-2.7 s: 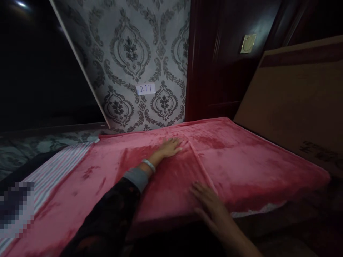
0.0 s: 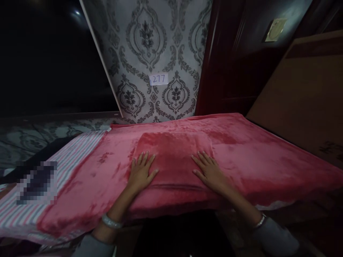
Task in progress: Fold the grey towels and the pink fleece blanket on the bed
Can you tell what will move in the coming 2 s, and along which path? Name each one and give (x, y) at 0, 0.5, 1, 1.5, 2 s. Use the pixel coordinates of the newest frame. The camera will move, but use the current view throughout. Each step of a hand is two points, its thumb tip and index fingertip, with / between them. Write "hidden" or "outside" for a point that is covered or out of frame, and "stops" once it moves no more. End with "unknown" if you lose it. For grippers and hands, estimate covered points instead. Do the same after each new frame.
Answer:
left hand: (156, 169)/(154, 156) (204, 196)/(208, 176) (203, 199)/(208, 178) (187, 186)/(188, 167) (179, 192)/(182, 172)
right hand: (193, 169)/(191, 157) (188, 154)/(184, 145) (195, 138)/(192, 135) (175, 148)/(171, 140) (166, 143)/(165, 137)

